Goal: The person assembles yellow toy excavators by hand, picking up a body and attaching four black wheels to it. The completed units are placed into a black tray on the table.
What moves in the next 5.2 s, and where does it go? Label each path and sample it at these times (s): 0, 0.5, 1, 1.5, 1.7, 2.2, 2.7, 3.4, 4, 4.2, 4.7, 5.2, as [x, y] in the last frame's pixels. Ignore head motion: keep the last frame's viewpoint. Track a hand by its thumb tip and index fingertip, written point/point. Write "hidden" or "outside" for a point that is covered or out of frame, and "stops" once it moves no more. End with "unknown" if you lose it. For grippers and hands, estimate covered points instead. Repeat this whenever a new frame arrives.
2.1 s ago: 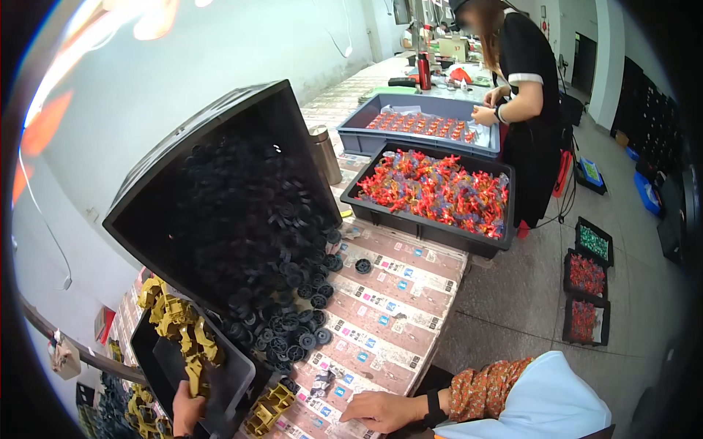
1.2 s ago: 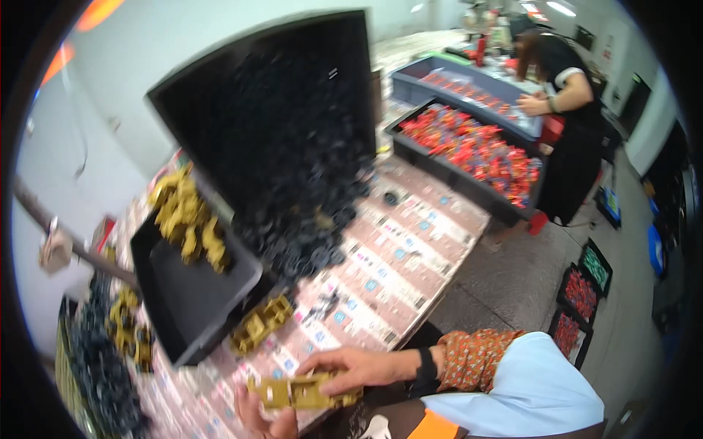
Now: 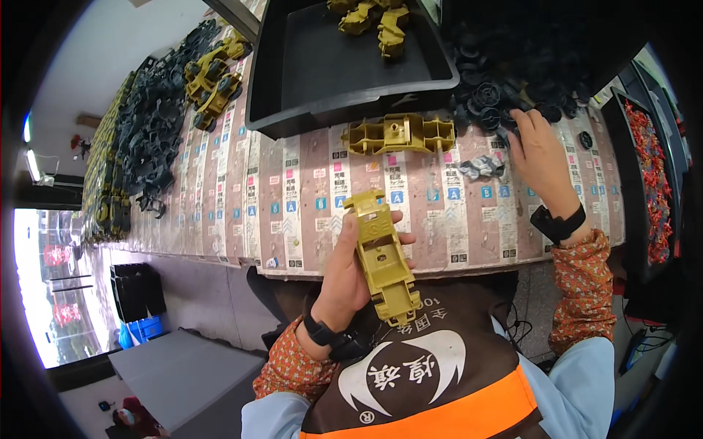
yellow toy excavator body: [381, 258] [375, 258] [375, 261] [383, 268] [386, 268] [390, 270] [396, 269] [409, 270] [358, 235] [358, 230] [360, 230] [351, 230]
black toy wheel: [509, 124] [511, 133] [497, 164] [411, 224] [414, 224] [416, 224] [417, 222] [427, 227] [358, 182] [354, 175] [351, 177] [342, 178]
black toy wheel: hidden hidden [518, 136] [518, 136] [518, 136] [518, 136] [518, 136] [518, 136] [515, 146] [435, 230] [402, 252] [393, 253]
left hand: [345, 217]/[383, 204] [341, 220]/[378, 212] [339, 219]/[384, 208] [346, 226]/[386, 208] [351, 227]/[384, 207] [364, 231]/[384, 208] [370, 234]/[388, 204] [389, 238]/[401, 202] [348, 217]/[369, 200] [350, 210]/[363, 195] [356, 215]/[356, 193] [356, 221]/[344, 193]
right hand: [517, 134]/[515, 115] [524, 143]/[518, 120] [501, 183]/[495, 153] [420, 239]/[406, 205] [421, 238]/[408, 206] [420, 240]/[409, 207] [427, 253]/[419, 212] [454, 240]/[430, 207] [516, 150]/[519, 131] [449, 249]/[435, 214] [416, 266]/[402, 233] [417, 285]/[400, 245]

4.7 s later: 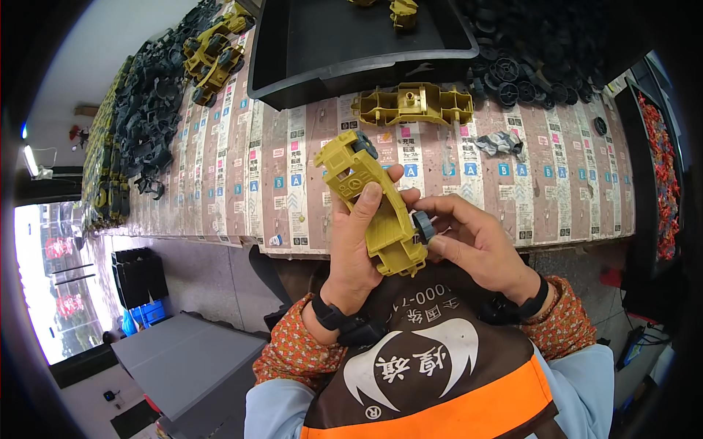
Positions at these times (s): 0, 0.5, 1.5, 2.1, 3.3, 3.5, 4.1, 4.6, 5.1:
yellow toy excavator body: [373, 203] [364, 203] [303, 189] [203, 53] stops
yellow toy excavator body: [413, 105] [413, 105] [413, 105] [413, 105] [368, 184] [362, 205] [356, 219] [391, 238] [400, 239]
black toy wheel: hidden hidden hidden hidden hidden [490, 165] [464, 194] [428, 190] [432, 191]
left hand: [372, 185]/[370, 163] [372, 191]/[358, 162] [277, 168]/[311, 154] [165, 69]/[181, 68] [358, 169]/[371, 145] [356, 181]/[372, 170] [334, 191]/[375, 185] [382, 213]/[392, 189] [397, 216]/[390, 184]
right hand: [434, 243]/[419, 208] [433, 264]/[417, 221] [484, 219]/[469, 202] [513, 226]/[501, 213] [510, 107]/[516, 94] [493, 174]/[495, 159] [472, 209]/[466, 175] [441, 206]/[426, 168] [440, 208]/[433, 171]

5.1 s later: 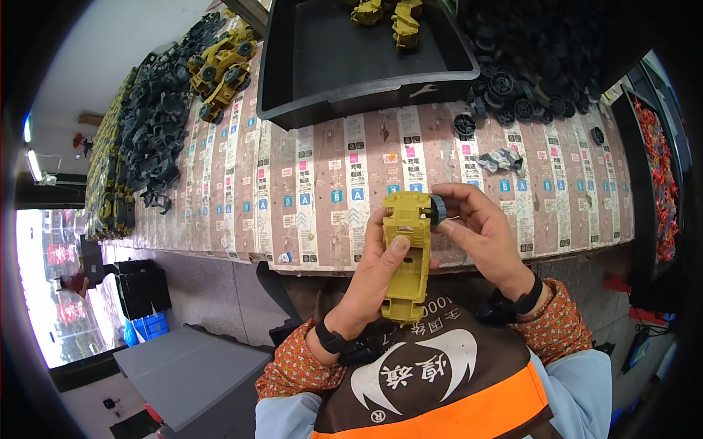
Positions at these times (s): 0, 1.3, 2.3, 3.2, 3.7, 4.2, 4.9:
yellow toy excavator body: [406, 256] [405, 241] [365, 219] [365, 224] [374, 223] [415, 260] [382, 213]
black toy wheel: [436, 210] [413, 196] [360, 166] [351, 174] [372, 175] hidden hidden
black toy wheel: [465, 125] [461, 126] [424, 230] [412, 239] hidden hidden hidden
left hand: [404, 235]/[395, 204] [403, 227]/[407, 204] [368, 207]/[365, 186] [367, 216]/[355, 193] [386, 222]/[360, 192] [425, 251]/[429, 214] [362, 191]/[384, 171]
right hand: [444, 226]/[437, 190] [474, 148]/[465, 129] [435, 240]/[425, 215] [423, 257]/[408, 221] [435, 294]/[409, 219] [451, 239]/[439, 196] [518, 118]/[514, 90]

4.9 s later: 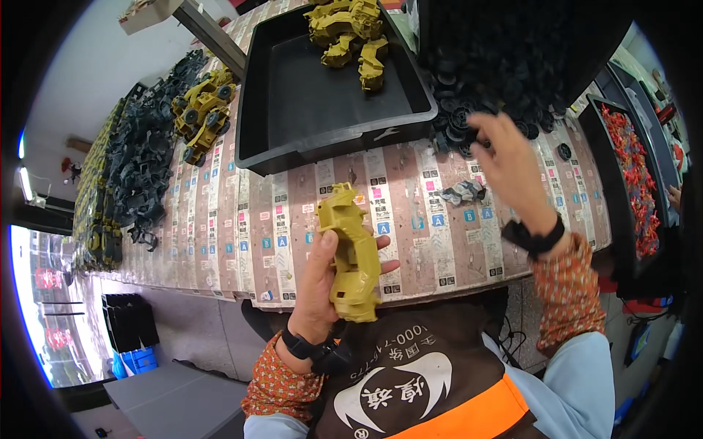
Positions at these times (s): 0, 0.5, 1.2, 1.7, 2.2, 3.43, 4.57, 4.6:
yellow toy excavator body: [351, 252] [367, 262] [380, 272] [390, 279] [387, 279] [354, 267] [334, 255] [332, 255]
black toy wheel: hidden hidden hidden hidden [366, 261] hidden [289, 250] [287, 251]
black toy wheel: hidden [462, 161] [403, 239] [408, 250] hidden [354, 224] [324, 215] [324, 214]
black toy wheel: hidden hidden hidden hidden hidden [445, 157] [386, 279] [383, 278]
left hand: [331, 234]/[352, 213] [363, 251]/[357, 223] [394, 267]/[358, 221] [400, 279]/[365, 232] [403, 281]/[371, 231] [340, 244]/[350, 234] [334, 247]/[283, 219] [335, 248]/[280, 219]
right hand: [478, 150]/[473, 123] [472, 178]/[465, 144] [410, 257]/[402, 221] [423, 280]/[412, 231] [420, 271]/[401, 235] [450, 171]/[447, 149] [400, 299]/[385, 267] [401, 303]/[385, 269]

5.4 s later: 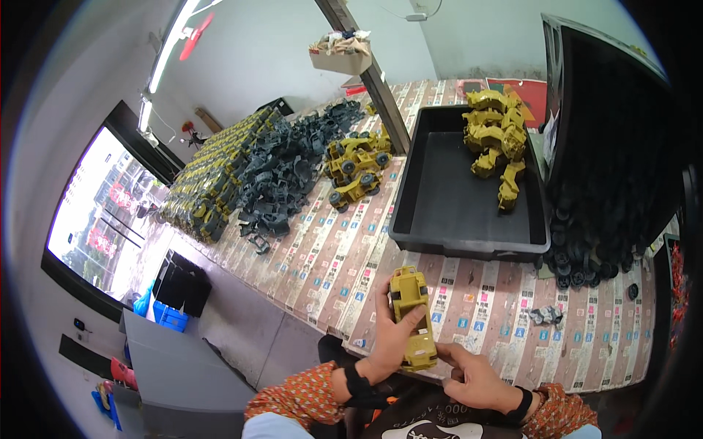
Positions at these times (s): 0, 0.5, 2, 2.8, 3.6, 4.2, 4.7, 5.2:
yellow toy excavator body: [413, 318] [357, 153] [373, 145] stops
bunch of yellow toy bodies: [491, 136] [491, 136] [493, 171] [454, 288] [421, 321] stops
black plastic tray: [470, 184] [470, 184] [470, 184] [470, 184] [448, 196] [443, 212] [420, 216] [409, 214]
left hand: [423, 306]/[396, 277] [335, 144]/[319, 143] [472, 179]/[489, 158] [438, 308]/[454, 295] [418, 307]/[400, 262] [394, 282]/[386, 261] [380, 281]/[382, 267] [380, 288]/[380, 275]
right hand: [447, 381]/[438, 348] [534, 365]/[530, 351] [534, 368]/[532, 355] [543, 355]/[540, 345] [504, 252]/[518, 242] [491, 123]/[485, 114] [474, 114]/[466, 97] [472, 119]/[477, 118]

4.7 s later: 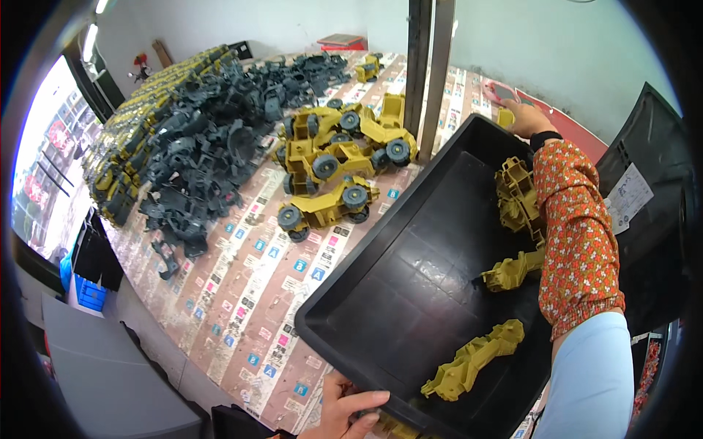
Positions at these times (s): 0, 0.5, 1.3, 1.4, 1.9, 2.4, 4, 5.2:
black plastic tray: [439, 285] [420, 277] [459, 285] [463, 285] [474, 273] stops
yellow toy excavator body: [505, 117] [504, 113] [550, 112] [567, 165] [562, 416] outside outside outside
black toy wheel: [543, 372] [543, 372] [543, 372] [543, 372] [543, 372] [543, 372] outside outside
left hand: [380, 413]/[384, 392] [374, 415]/[378, 399] [386, 392]/[390, 374] [390, 387]/[397, 369] [381, 418]/[390, 397] outside outside outside
right hand: [509, 129]/[504, 104] [499, 133]/[502, 133] [563, 99]/[546, 110] [596, 146]/[564, 157] [566, 428]/[560, 411] outside outside [612, 373]/[616, 363]

